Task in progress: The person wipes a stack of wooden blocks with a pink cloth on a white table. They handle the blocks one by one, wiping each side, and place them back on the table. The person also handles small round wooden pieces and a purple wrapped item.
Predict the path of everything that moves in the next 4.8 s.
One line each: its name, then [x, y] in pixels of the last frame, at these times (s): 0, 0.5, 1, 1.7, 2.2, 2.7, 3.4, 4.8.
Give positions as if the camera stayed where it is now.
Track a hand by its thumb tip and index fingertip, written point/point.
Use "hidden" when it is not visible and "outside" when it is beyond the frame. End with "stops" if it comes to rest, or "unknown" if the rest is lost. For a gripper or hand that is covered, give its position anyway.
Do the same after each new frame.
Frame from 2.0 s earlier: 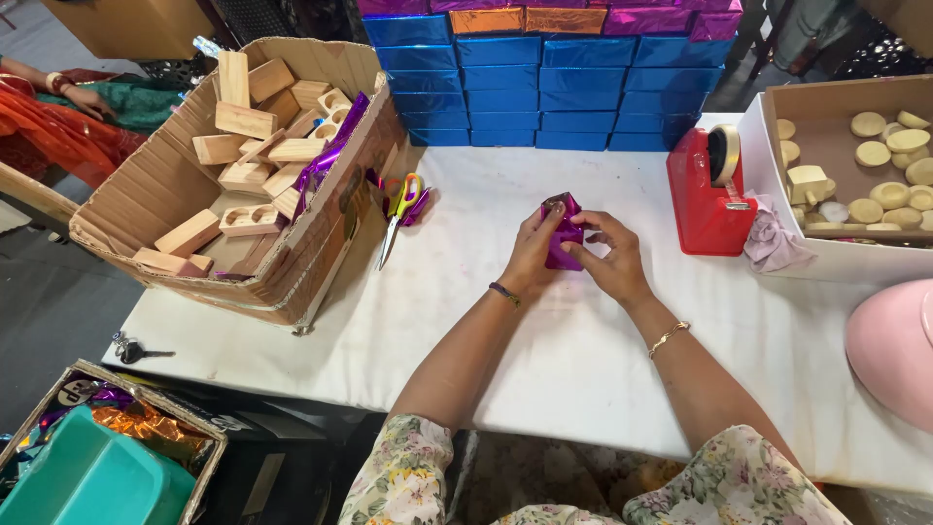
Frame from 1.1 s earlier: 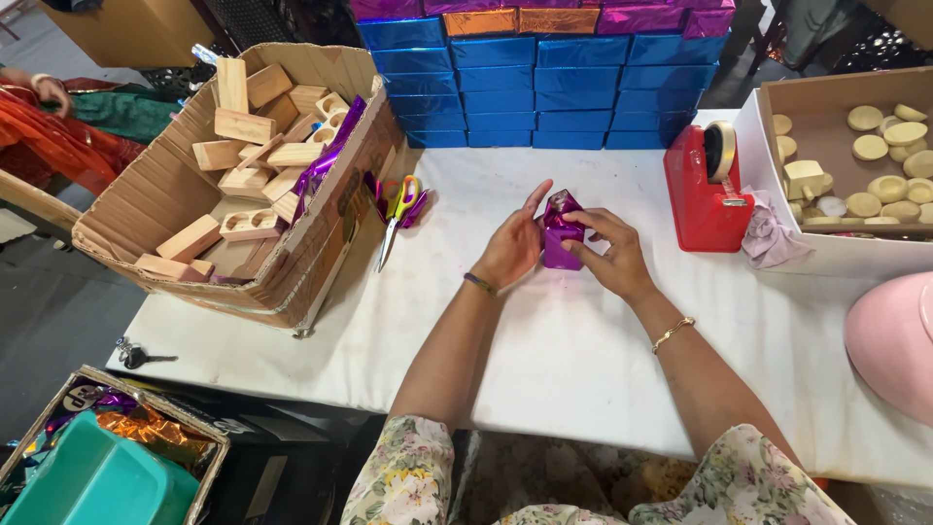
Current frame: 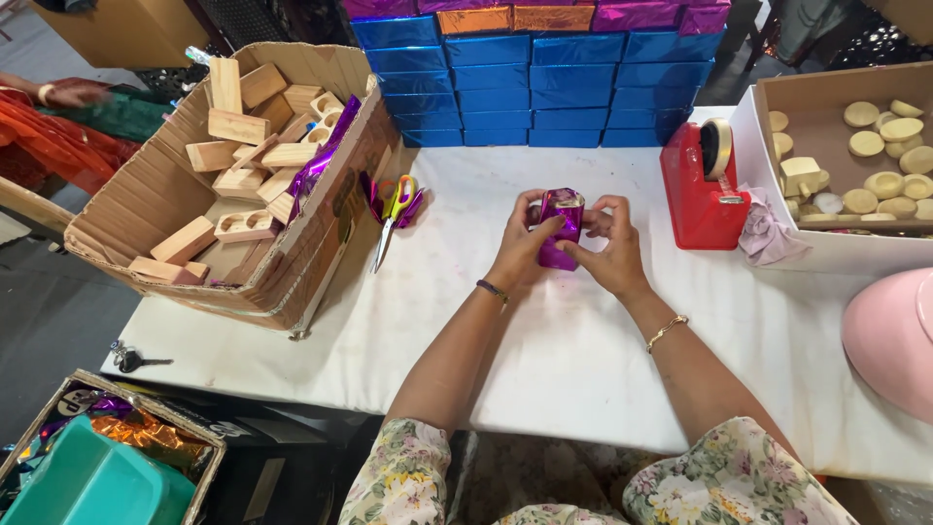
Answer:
purple foil-wrapped box: [560, 230] [554, 232] [555, 232] [571, 236] [572, 239] stops
left hand: [560, 219]/[550, 196] [551, 212]/[558, 202] [554, 218]/[556, 200] [559, 218]/[568, 189] [570, 221]/[576, 200] [569, 226]/[571, 211] [573, 227]/[571, 205] [547, 224]/[555, 213]
right hand: [559, 244]/[595, 208] [554, 247]/[569, 219] [556, 246]/[569, 212] [583, 219]/[577, 216] [583, 220]/[579, 218] [574, 235]/[571, 221] [572, 245]/[566, 221] [576, 235]/[570, 225]

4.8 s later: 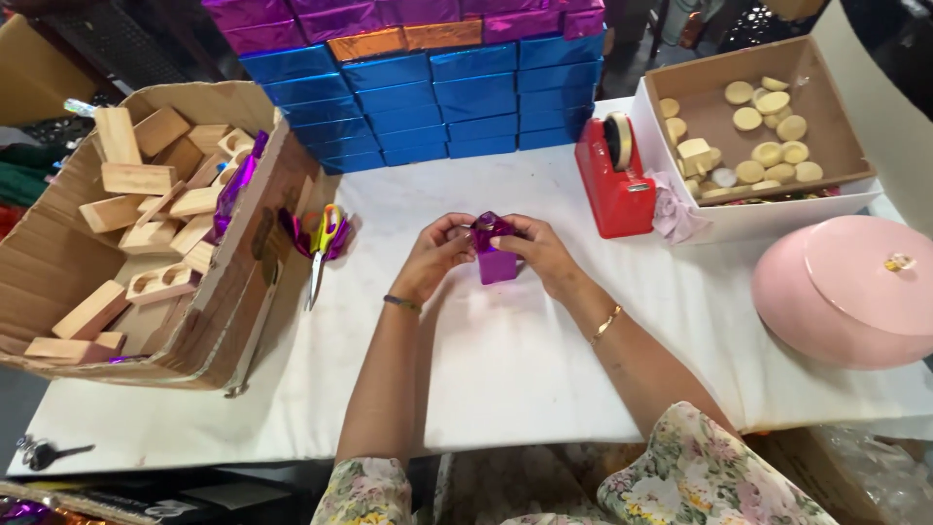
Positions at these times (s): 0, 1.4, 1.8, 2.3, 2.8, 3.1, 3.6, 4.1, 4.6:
purple foil-wrapped box: [496, 249] [498, 250] [496, 241] [490, 227] [487, 228] [486, 225] [488, 223] [484, 224] [483, 229]
left hand: [469, 234]/[475, 222] [491, 241]/[491, 229] [491, 236]/[492, 210] [493, 237]/[497, 222] [486, 245]/[499, 227] [488, 239]/[495, 224] [493, 237]/[499, 223] [488, 238]/[494, 224] [487, 244]/[494, 231]
right hand: [495, 241]/[489, 232] [505, 237]/[499, 214] [513, 233]/[507, 222] [542, 208]/[544, 193] [638, 175]/[644, 175] [634, 176]/[643, 175] [640, 176]/[654, 161] [647, 205]/[653, 182] [588, 208]/[589, 201]

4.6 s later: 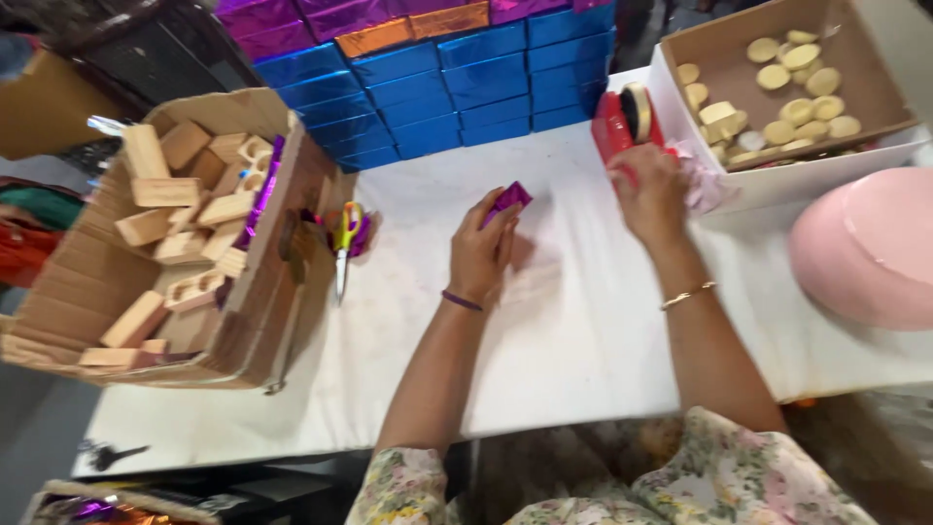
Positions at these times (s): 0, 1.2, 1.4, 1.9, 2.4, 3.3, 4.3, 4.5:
purple foil-wrapped box: [507, 204] [512, 204] [523, 209] [523, 210] [512, 205] [519, 203] [527, 206] [532, 213]
left hand: [512, 219]/[519, 205] [516, 222]/[524, 203] [526, 232]/[541, 209] [530, 231]/[533, 216] [518, 223]/[520, 208] [522, 228]/[535, 208] [528, 222]/[525, 200] [528, 217]/[522, 197]
right hand: [612, 173]/[614, 165] [546, 203]/[550, 195] [546, 207]/[559, 174] [542, 210]/[555, 168] [548, 200]/[548, 198] [545, 205]/[568, 186] [545, 201]/[568, 199] [543, 206]/[571, 206]

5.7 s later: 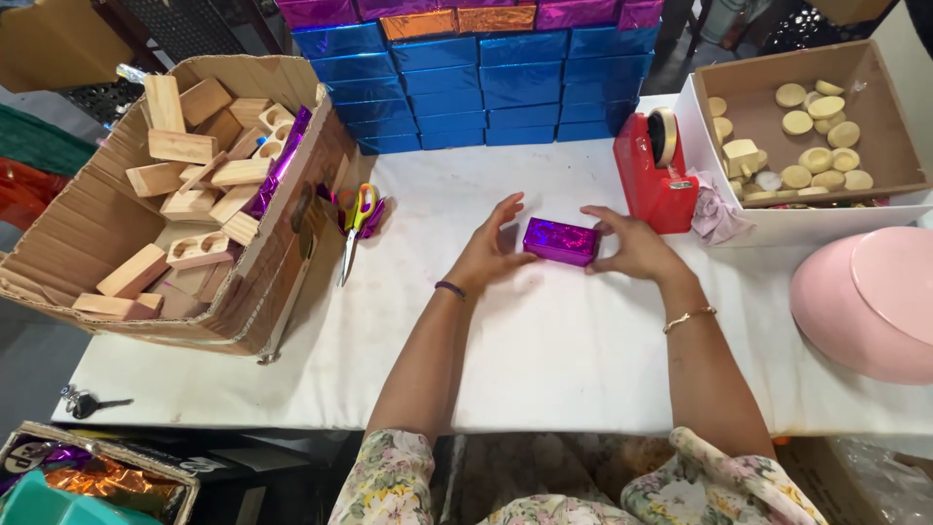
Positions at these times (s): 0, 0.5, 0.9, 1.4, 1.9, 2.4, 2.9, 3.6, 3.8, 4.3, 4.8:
purple foil-wrapped box: [560, 242] [509, 183] outside outside outside hidden hidden hidden hidden hidden hidden
pink cloth: [716, 211] [716, 211] [716, 211] [716, 211] [716, 211] [716, 211] [715, 219] [580, 301] [576, 305] [569, 302] [568, 293]
left hand: [539, 261]/[522, 193] [489, 205]/[481, 166] outside outside outside [463, 299]/[450, 261] [468, 306]/[455, 275] [271, 230]/[272, 218] [196, 264]/[167, 244] [221, 298]/[225, 293] [153, 270]/[121, 238]
right hand: [588, 277]/[580, 210] [560, 260]/[574, 201] [561, 258]/[570, 200] [564, 256]/[566, 211] [559, 253]/[560, 221] [567, 252]/[568, 232] [711, 220]/[726, 204] [580, 311]/[578, 306] [571, 336]/[560, 296] [563, 327]/[552, 293] [563, 317]/[554, 285]

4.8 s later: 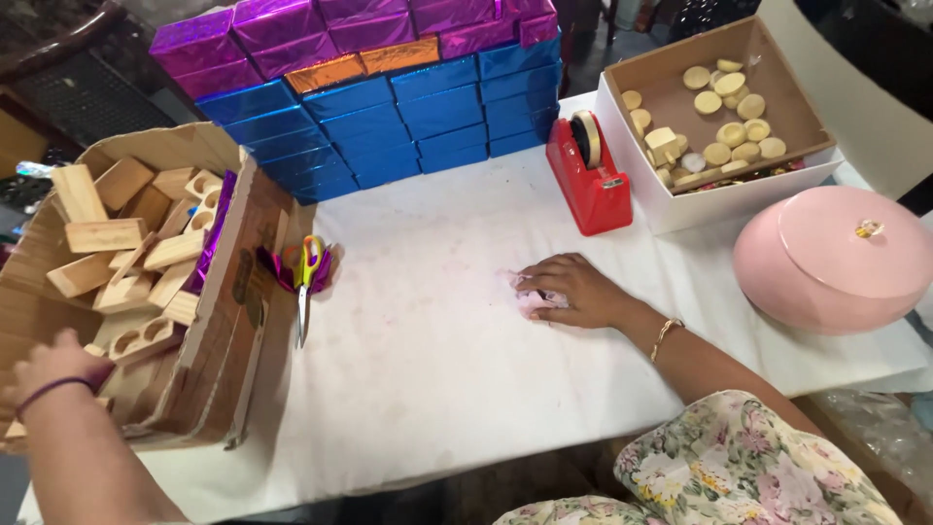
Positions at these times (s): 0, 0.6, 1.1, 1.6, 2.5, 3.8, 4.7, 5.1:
pink cloth: [535, 295] [538, 294] [526, 285] [547, 258] [462, 254] [495, 280] [485, 233] [485, 233]
wooden two-hole block with swivel lid: [144, 340] [166, 326] [13, 293] [428, 267] [465, 291] [481, 295] stops
left hand: [108, 354]/[66, 328] [178, 354]/[162, 349] [34, 299]/outside [376, 228]/[404, 228] [444, 235]/[464, 217] [470, 238]/[480, 221] [459, 231]/[482, 214] [468, 231]/[489, 217]
right hand: [535, 318]/[520, 288] [537, 318]/[522, 290] [524, 299]/[518, 282] [548, 270]/[538, 254] [482, 273]/[463, 249] [495, 259]/[487, 249] [494, 256]/[501, 231] [502, 257]/[490, 240]

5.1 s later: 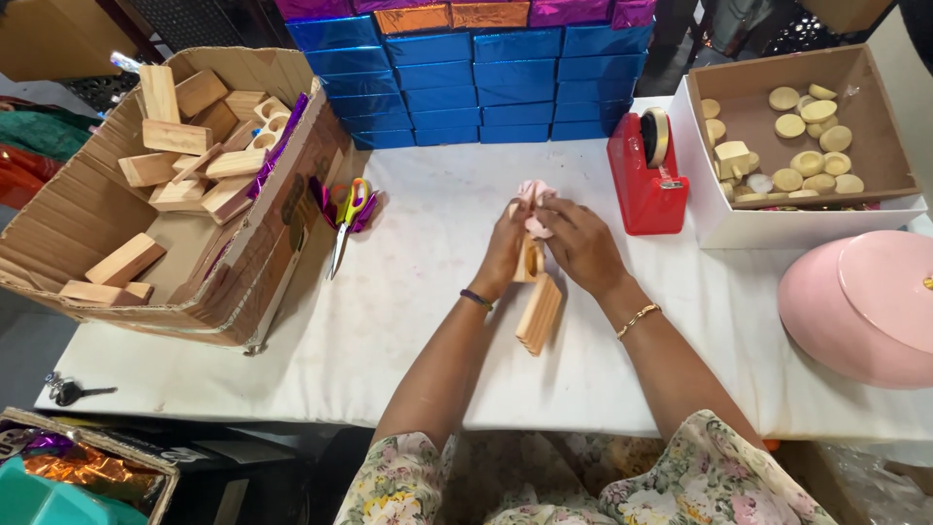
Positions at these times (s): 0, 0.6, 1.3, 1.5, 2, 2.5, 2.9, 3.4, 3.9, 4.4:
pink cloth: [535, 206] [519, 208] [532, 215] [525, 207] [535, 219] [545, 242] [534, 257] [539, 248] [543, 213] [550, 218]
left hand: [518, 201]/[540, 194] [499, 202]/[512, 176] [526, 209]/[524, 187] [512, 203]/[534, 196] [532, 212]/[527, 184] [539, 216]/[534, 191] [530, 210]/[525, 192] [530, 211]/[534, 206] [544, 225]/[528, 186] [536, 210]/[535, 190]
right hand: [546, 232]/[539, 213] [533, 235]/[525, 219] [535, 232]/[533, 207] [533, 230]/[534, 216] [538, 216]/[532, 213] [541, 237]/[534, 224] [535, 238]/[526, 222] [533, 241]/[528, 237] [553, 231]/[548, 211] [547, 231]/[548, 226]

